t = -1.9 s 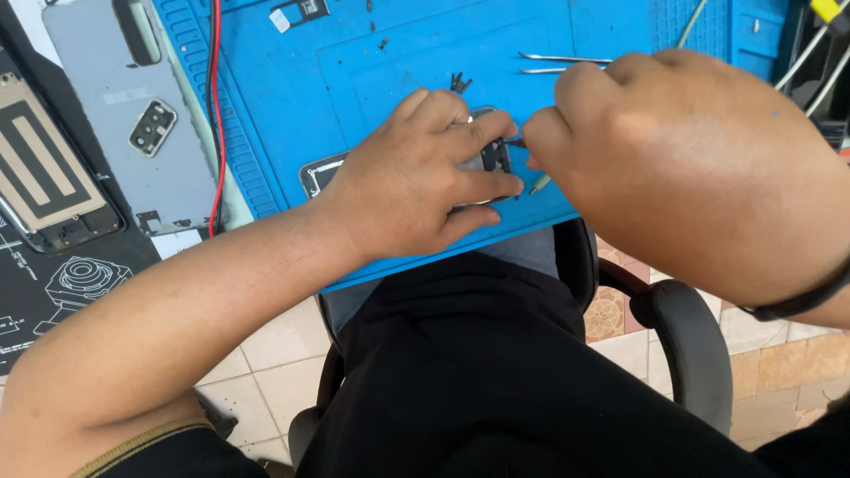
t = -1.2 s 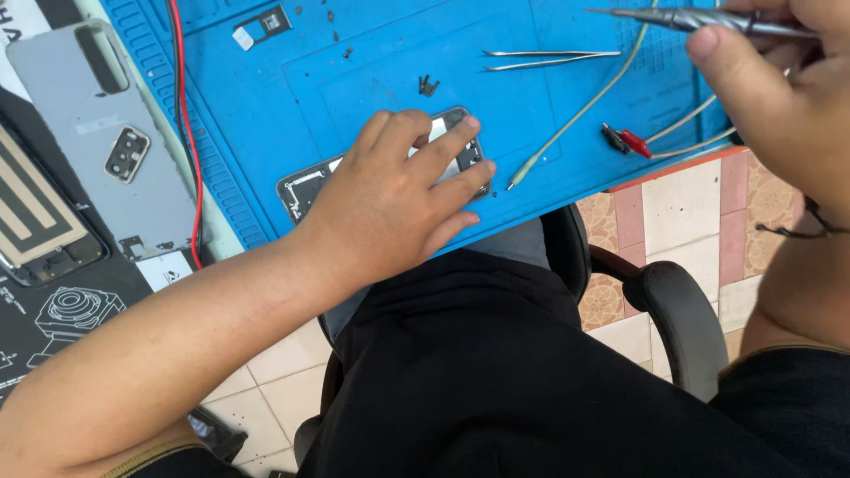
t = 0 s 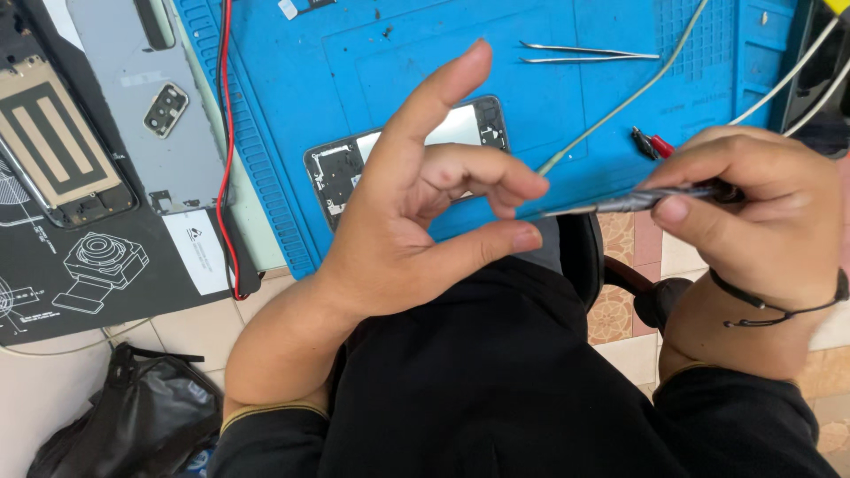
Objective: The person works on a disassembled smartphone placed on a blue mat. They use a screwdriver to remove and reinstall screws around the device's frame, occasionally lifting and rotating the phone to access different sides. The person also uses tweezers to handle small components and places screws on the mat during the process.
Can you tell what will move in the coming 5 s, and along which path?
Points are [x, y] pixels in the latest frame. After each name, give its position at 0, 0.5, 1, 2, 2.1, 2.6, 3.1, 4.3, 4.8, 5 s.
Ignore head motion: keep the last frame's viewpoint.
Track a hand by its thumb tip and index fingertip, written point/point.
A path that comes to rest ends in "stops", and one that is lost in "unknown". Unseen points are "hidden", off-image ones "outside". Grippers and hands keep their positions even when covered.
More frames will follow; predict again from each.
silver precision screwdriver: [637, 200] [631, 203] [684, 140] [570, 150] [570, 150] [562, 144] [537, 150] [512, 150] stops
left hand: [522, 235]/[469, 55] [503, 213]/[463, 130] [526, 237]/[511, 168] [520, 248]/[522, 167] [522, 249]/[519, 169] [522, 247]/[523, 168] [522, 245]/[523, 171] [521, 242]/[522, 167] [515, 245]/[523, 175] [515, 246]/[523, 172]
right hand: [655, 198]/[660, 174] [626, 213]/[649, 193] [689, 174]/[701, 147] [598, 159]/[600, 135] [596, 161]/[599, 135] [595, 158]/[598, 136] [586, 162]/[596, 153] [594, 146]/[590, 130] [601, 147]/[598, 124] [598, 150]/[601, 130]

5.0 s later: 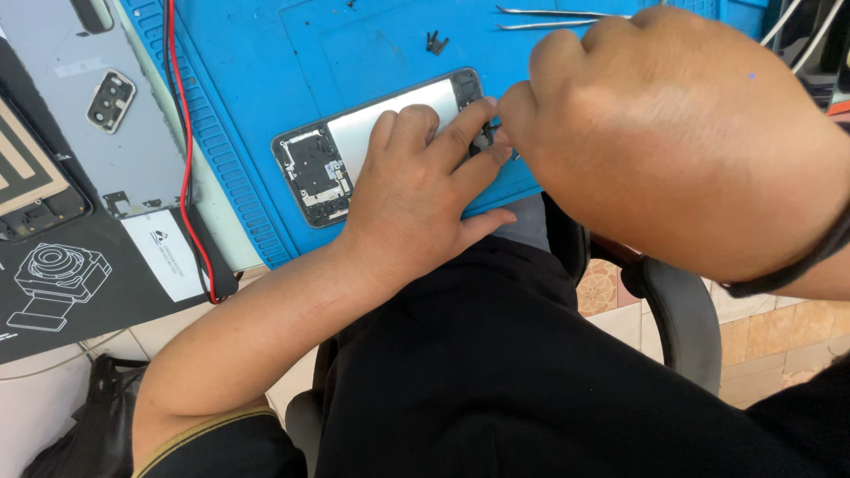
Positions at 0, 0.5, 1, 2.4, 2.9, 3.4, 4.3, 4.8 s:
silver precision screwdriver: [493, 127] [499, 125] [492, 128] hidden hidden hidden [632, 149] [637, 157]
left hand: [502, 225]/[506, 147] [503, 220]/[504, 146] [501, 219]/[500, 148] [486, 107]/[451, 72] [513, 145]/[477, 128] [538, 184]/[521, 127] [524, 175]/[397, 6] [517, 220]/[465, 96]
right hand: [582, 119]/[585, 98] [571, 116]/[559, 87] [575, 113]/[545, 86] [782, 36]/[809, 9] unknown

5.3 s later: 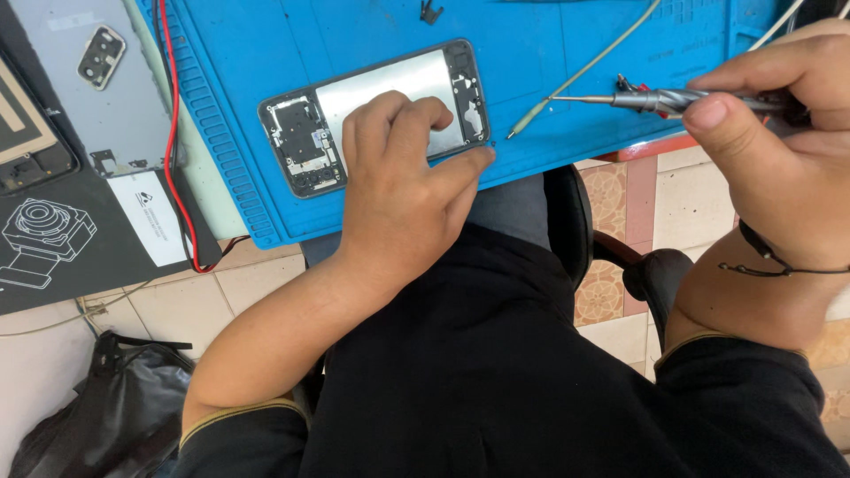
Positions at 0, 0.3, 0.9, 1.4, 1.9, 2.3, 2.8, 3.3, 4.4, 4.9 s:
silver precision screwdriver: [671, 101] [636, 118] [569, 128] [546, 129] [497, 137] [486, 138] [473, 139] [497, 145] [488, 143] [485, 141]
left hand: [477, 173]/[484, 156] [482, 192]/[467, 158] [488, 197]/[476, 148] [487, 197]/[479, 148] [487, 196]/[479, 149] [489, 195]/[478, 147] [486, 196]/[476, 146] [489, 199]/[483, 150] [486, 197]/[480, 155] [482, 200]/[478, 162]
right hand: [695, 118]/[719, 98] [654, 136]/[677, 109] [565, 144]/[598, 115] [551, 145]/[584, 117] [539, 154]/[546, 134] [548, 154]/[533, 131] [547, 141]/[549, 124] [572, 156]/[558, 140] [563, 147]/[567, 127] [561, 154]/[568, 121]

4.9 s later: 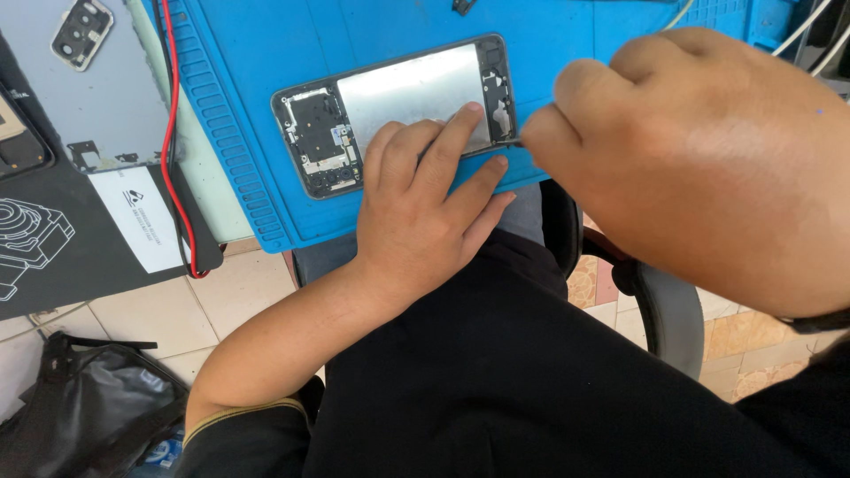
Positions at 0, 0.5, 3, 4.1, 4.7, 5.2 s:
silver precision screwdriver: [513, 141] hidden hidden [644, 153] [628, 169] [624, 127]
left hand: [500, 200]/[499, 161] [502, 200]/[499, 160] [412, 64]/[400, 43] [516, 197]/[502, 188] [535, 244]/[520, 136] [487, 231]/[505, 131]
right hand: [591, 156]/[603, 124] [579, 144]/[587, 122] outside [642, 171]/[670, 124] [648, 174]/[655, 141] [633, 150]/[644, 103]

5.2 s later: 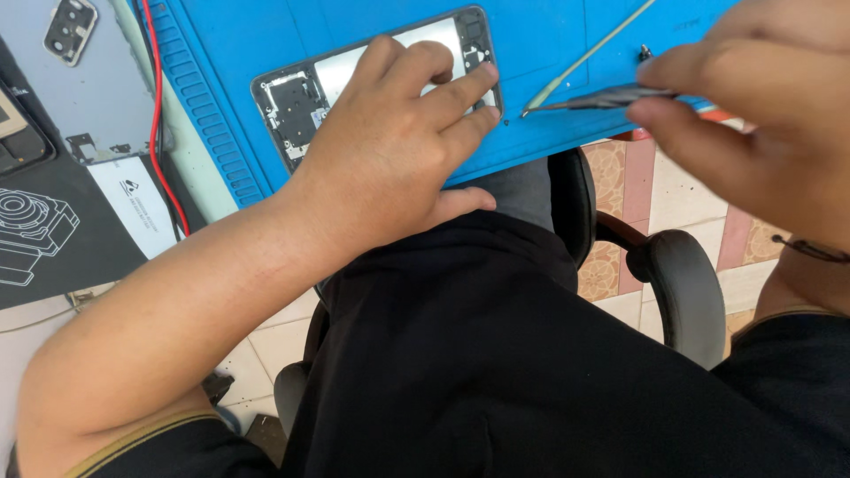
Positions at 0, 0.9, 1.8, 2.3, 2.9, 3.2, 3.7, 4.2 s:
silver precision screwdriver: [622, 97] [521, 115] [504, 118] [496, 120] hidden hidden hidden hidden
left hand: [481, 213]/[495, 108] [479, 201]/[493, 102] [474, 198]/[479, 120] stops
right hand: [632, 122]/[641, 69] [554, 133]/[581, 107] [626, 104]/[595, 97] [639, 114]/[618, 86] [620, 96]/[625, 85] [591, 107]/[597, 67] [601, 96]/[584, 63] [560, 118]/[576, 82]

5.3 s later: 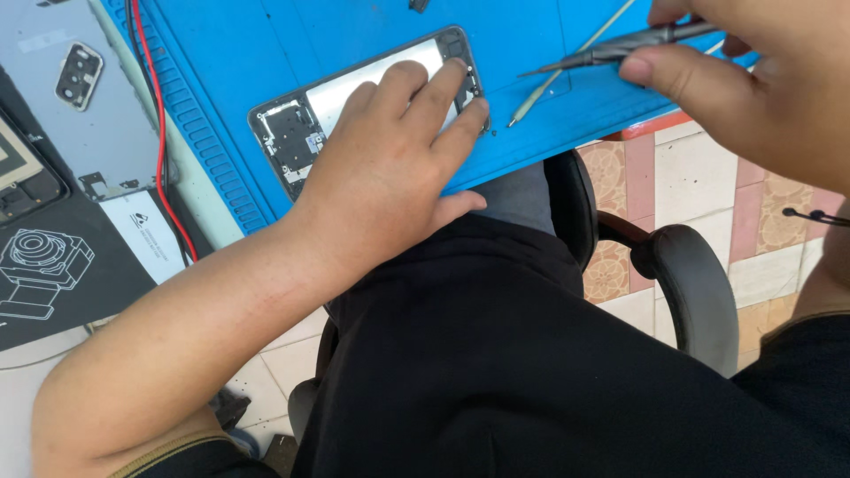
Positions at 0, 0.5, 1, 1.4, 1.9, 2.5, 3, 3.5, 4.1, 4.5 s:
silver precision screwdriver: [631, 46] [668, 62] [641, 113] [690, 32] hidden hidden outside outside outside outside
left hand: [474, 213]/[480, 102] [473, 212]/[479, 105] [469, 205]/[479, 107] [486, 206]/[492, 110] [452, 279]/[439, 258] [397, 208]/[360, 189] [399, 204]/[368, 185] [400, 207]/[361, 183] [400, 205]/[364, 188] [406, 222]/[381, 199]
right hand: [624, 69]/[649, 25] [662, 92]/[686, 55] [621, 140]/[649, 89] [701, 56]/[720, 24] unknown

